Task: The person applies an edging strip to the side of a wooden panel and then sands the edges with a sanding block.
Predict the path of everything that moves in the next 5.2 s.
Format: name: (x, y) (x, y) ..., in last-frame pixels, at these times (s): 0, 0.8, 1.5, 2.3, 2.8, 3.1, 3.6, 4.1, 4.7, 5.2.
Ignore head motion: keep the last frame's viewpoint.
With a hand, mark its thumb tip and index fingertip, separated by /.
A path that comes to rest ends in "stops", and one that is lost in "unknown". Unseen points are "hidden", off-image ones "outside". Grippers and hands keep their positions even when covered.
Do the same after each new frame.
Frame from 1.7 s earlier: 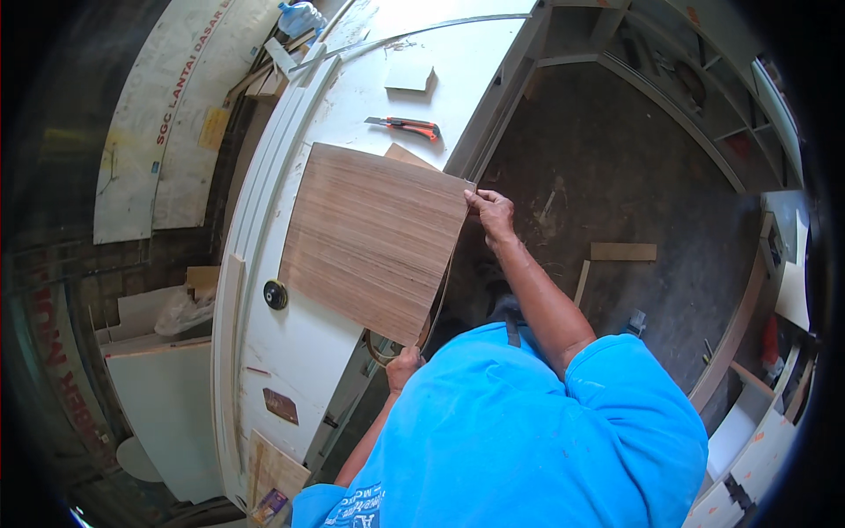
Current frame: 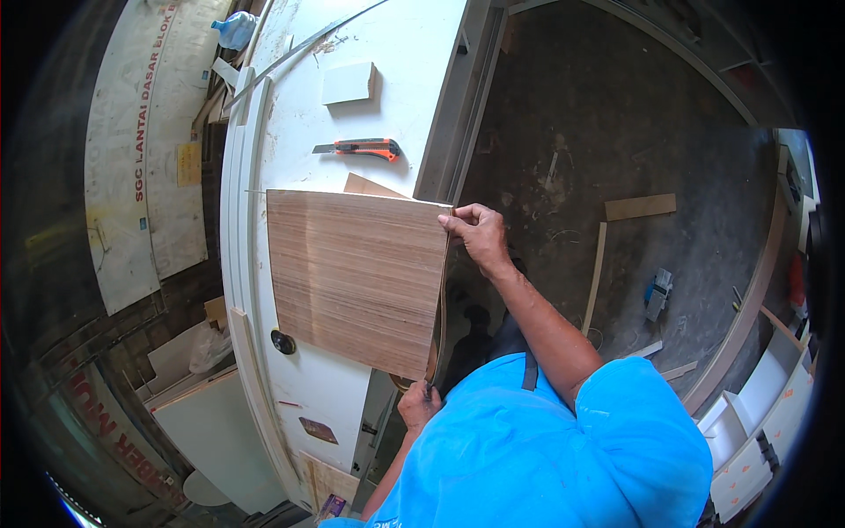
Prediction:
curled tan edging strip: (430, 380) (429, 381) (431, 377) (429, 377) (429, 374) (432, 368) (433, 371) (430, 395) (359, 428) (370, 404)
right hand: (442, 216)/(449, 218) (443, 224)/(446, 224) (435, 230)/(439, 227) (430, 287)/(434, 284) (432, 323)/(438, 323) (436, 323)/(439, 321) (439, 316)/(442, 311) (445, 306)/(447, 300) (447, 302)/(445, 303) (433, 317)/(432, 313)

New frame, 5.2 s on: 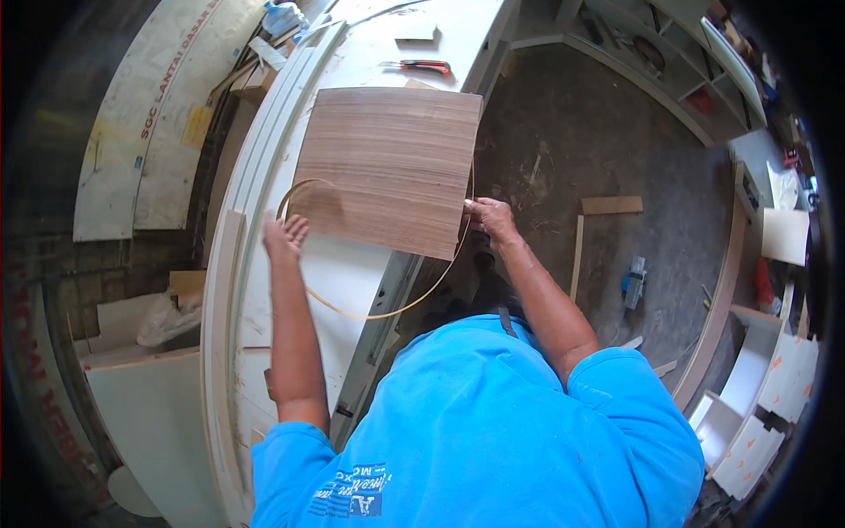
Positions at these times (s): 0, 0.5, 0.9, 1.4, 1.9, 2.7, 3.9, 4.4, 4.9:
curled tan edging strip: (376, 317) (397, 305) (400, 306) (401, 304) (399, 305) (404, 286) (429, 177) (426, 195) (423, 195)
left hand: (263, 211)/(287, 218) (401, 159)/(370, 147) (405, 158)/(372, 146) (406, 158)/(373, 145) (406, 158)/(372, 145) (396, 119)/(366, 117) (398, 125)/(366, 122) stops
right hand: (463, 201)/(460, 203) (463, 212)/(464, 209) (459, 216)/(465, 213) (460, 220)/(461, 222) (453, 251)/(453, 256) (482, 134)/(480, 137) (476, 119)/(476, 121) stops

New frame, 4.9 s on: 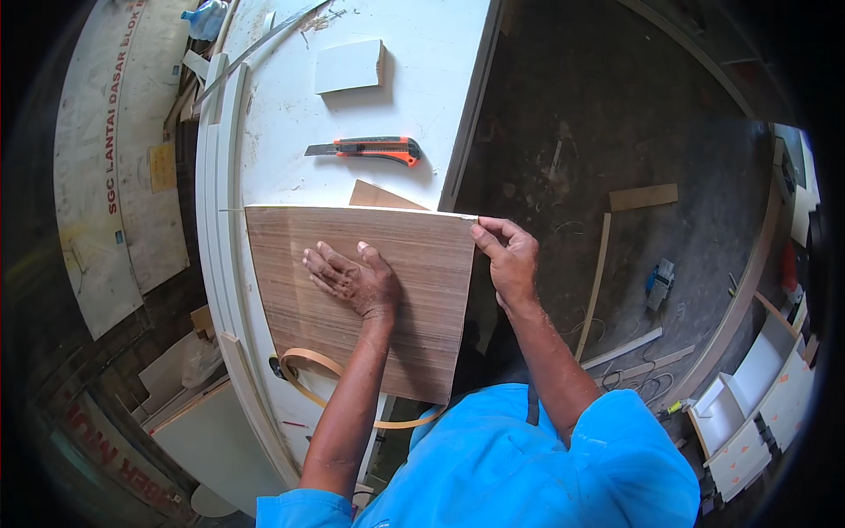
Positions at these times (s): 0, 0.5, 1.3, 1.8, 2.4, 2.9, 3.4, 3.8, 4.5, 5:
curled tan edging strip: (400, 425) (390, 416) (395, 432) (392, 429) (398, 444) (396, 445) (399, 448) (399, 435) stops
left hand: (363, 247)/(318, 245) (369, 250)/(321, 245) (370, 245)/(321, 241) (372, 246)/(321, 240) (370, 239)/(320, 234) (369, 231)/(318, 229) (368, 228)/(317, 227) (367, 223)/(318, 226) unknown
right hand: (474, 228)/(474, 222) (479, 227)/(479, 222) (470, 268)/(472, 260) (453, 269)/(480, 238) (478, 232)/(497, 206) (458, 333)/(460, 329) (467, 320)/(466, 304) (454, 394)/(453, 381) (443, 392)/(451, 376) (420, 386)/(447, 366)

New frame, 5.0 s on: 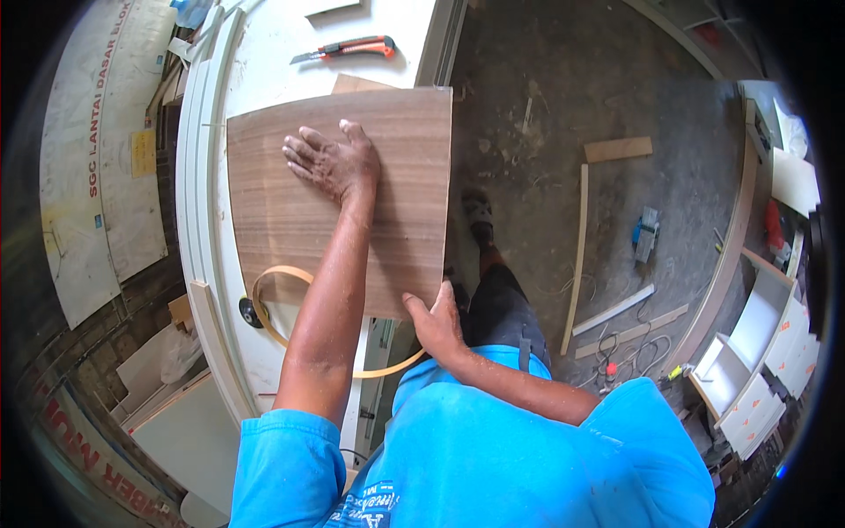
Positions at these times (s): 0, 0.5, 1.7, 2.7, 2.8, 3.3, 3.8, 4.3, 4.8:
white-faced wooden sanding block: (331, 5) (331, 5) (414, 118) (462, 277) (454, 283) (459, 223) (452, 258) (464, 153) (459, 128)
left hand: (345, 123)/(298, 130) (353, 125)/(305, 127) (435, 192)/(359, 127) (388, 103)/(367, 89) (398, 82)/(377, 77) (383, 76)/(371, 91) (388, 83)/(377, 96) (390, 85)/(380, 97) (384, 83)/(373, 95)
right hand: (406, 300)/(436, 284) (422, 137)/(446, 135) (429, 136)/(401, 93) (469, 267)/(459, 241) (454, 275)/(452, 245) (454, 216)/(450, 192) (452, 241)/(446, 211) (464, 140)/(460, 123) (462, 112)/(456, 101)

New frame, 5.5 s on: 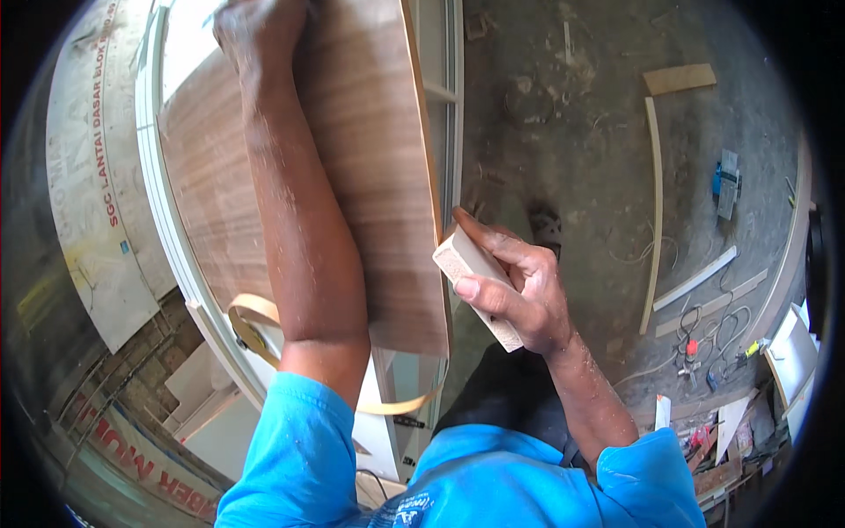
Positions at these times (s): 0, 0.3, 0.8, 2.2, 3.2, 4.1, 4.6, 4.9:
white-faced wooden sanding block: (479, 288) (475, 342) (485, 381) outside (490, 393) (447, 35) (672, 148) (686, 262)
left hand: outside outside outside/(275, 6) outside/(281, 22) outside/(282, 8) outside/(284, 23) outside/(304, 0) outside
right hand: (468, 291)/(464, 220) (466, 354)/(464, 281) (478, 391)/(478, 332) outside (491, 394)/(492, 336) (435, 12)/(427, 20) (678, 128)/(658, 119) (689, 245)/(682, 235)

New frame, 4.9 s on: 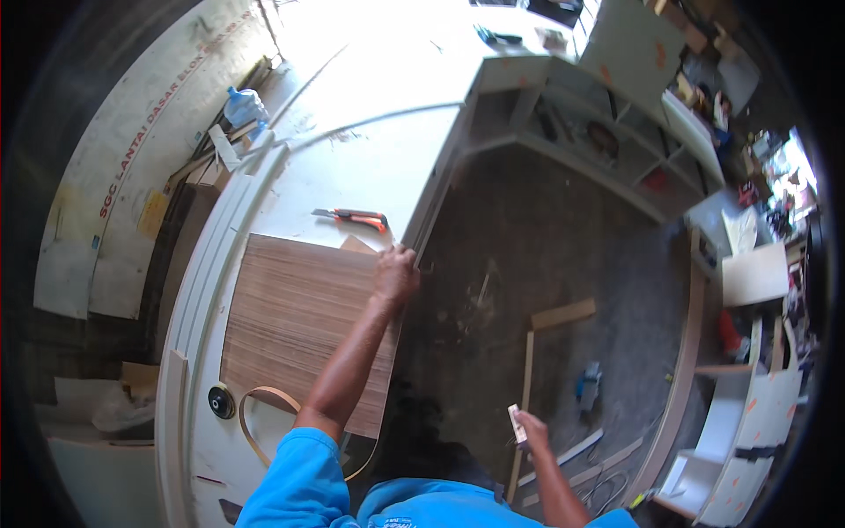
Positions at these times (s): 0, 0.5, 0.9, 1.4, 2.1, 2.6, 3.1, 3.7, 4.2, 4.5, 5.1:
brown wood-grain panel: (314, 330) (314, 330) (314, 330) (314, 328) (274, 332) (243, 277) (286, 323) (279, 312) (301, 294) (306, 279) (315, 275)
curled tan edging strip: (354, 474) (354, 474) (354, 474) (354, 474) (291, 514) (209, 453) (228, 474) (198, 315) (186, 331) (203, 365) (209, 393)
white-faced wooden sanding block: (518, 424) (496, 278) (399, 175) (384, 171) stops
orange and black utility knife: (354, 218) (354, 218) (354, 218) (349, 214) (304, 226) (325, 179) (352, 244) (381, 235) (396, 280) (387, 273) (376, 274)
left hand: (419, 268)/(411, 265) (415, 307)/(396, 282) (311, 432)/(318, 441) (318, 410)/(329, 419) (263, 421)/(289, 424) (252, 393)/(239, 392) (270, 403)/(263, 403) (253, 234)/(167, 211) (269, 269)/(242, 263) (271, 281)/(241, 267) (266, 301)/(231, 273)
right hand: (518, 413)/(517, 411) (478, 270)/(505, 252) (380, 180)/(400, 149) (359, 220)/(357, 210) (291, 233)/(301, 227) (316, 198)/(316, 183) (341, 253)/(339, 235) (354, 247)/(344, 233) (390, 293)/(392, 280) (382, 283)/(392, 282) (376, 286)/(384, 280)

